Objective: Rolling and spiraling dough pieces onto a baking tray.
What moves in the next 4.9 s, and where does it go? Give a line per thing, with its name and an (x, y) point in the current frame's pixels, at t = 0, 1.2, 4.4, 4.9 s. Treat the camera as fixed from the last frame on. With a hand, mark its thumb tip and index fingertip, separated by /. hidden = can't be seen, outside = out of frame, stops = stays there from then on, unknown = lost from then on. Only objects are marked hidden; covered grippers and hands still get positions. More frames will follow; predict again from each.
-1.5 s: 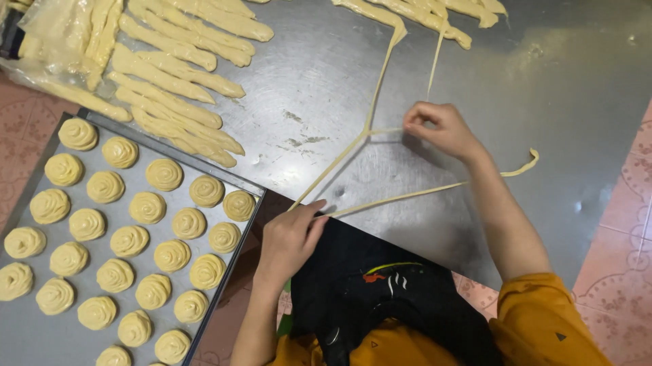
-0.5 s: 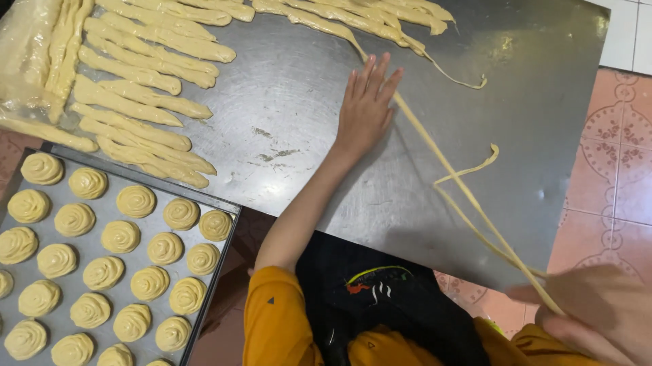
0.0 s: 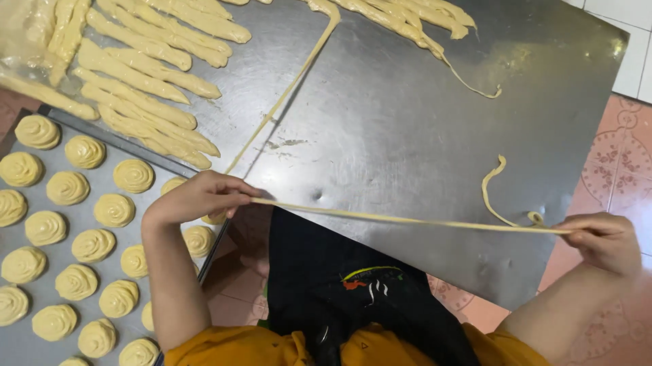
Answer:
long yellow dough strand: (397, 219) (426, 173) (465, 222) (449, 184)
left hand: (251, 205)/(264, 200) (322, 163)/(327, 155) (399, 213)/(406, 176) (347, 156)/(349, 156)

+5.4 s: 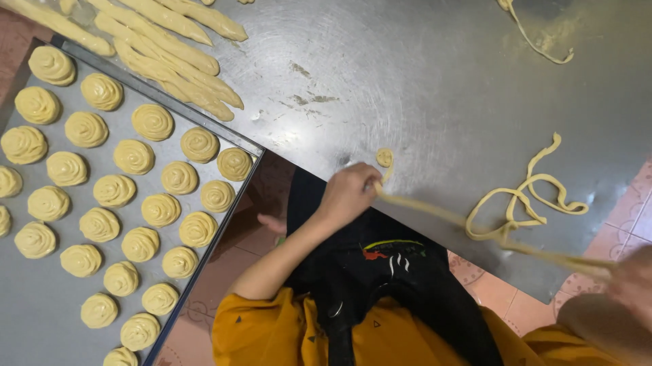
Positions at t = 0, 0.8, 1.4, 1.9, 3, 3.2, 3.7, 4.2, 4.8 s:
long yellow dough strand: (448, 217) (381, 171) (380, 169) (376, 169) (366, 177) (373, 173) (358, 176) (367, 175) (380, 151)
left hand: (379, 192)/(381, 185) (367, 168)/(370, 157) (385, 239)/(396, 229) (362, 155)/(366, 141) (349, 168)/(353, 154) (377, 223)/(394, 206) (344, 165)/(345, 145) (340, 164)/(338, 160) (375, 180)/(387, 165)
right hand: (599, 270)/(594, 267) (398, 166)/(397, 150) (414, 265)/(417, 262) (434, 193)/(438, 175) (424, 230)/(431, 224) (396, 259)/(405, 251) (370, 168)/(368, 159) (430, 199)/(427, 197) (428, 217)/(430, 214)

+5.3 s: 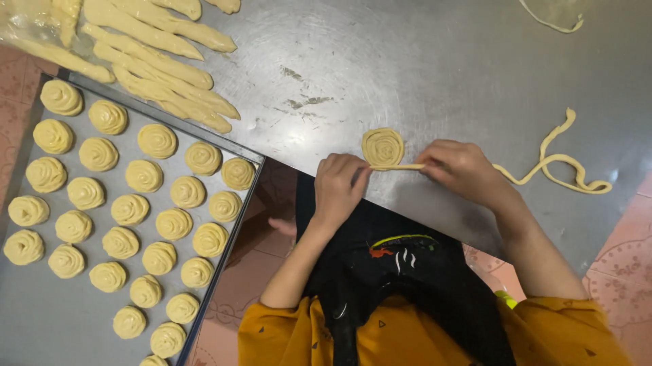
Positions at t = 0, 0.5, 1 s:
long yellow dough strand: (384, 150) (385, 148) (396, 140)
left hand: (370, 171)/(366, 167) (359, 151)/(362, 141) (489, 203)/(501, 148)
right hand: (428, 166)/(425, 159) (486, 112)/(478, 100) (523, 188)/(521, 178)

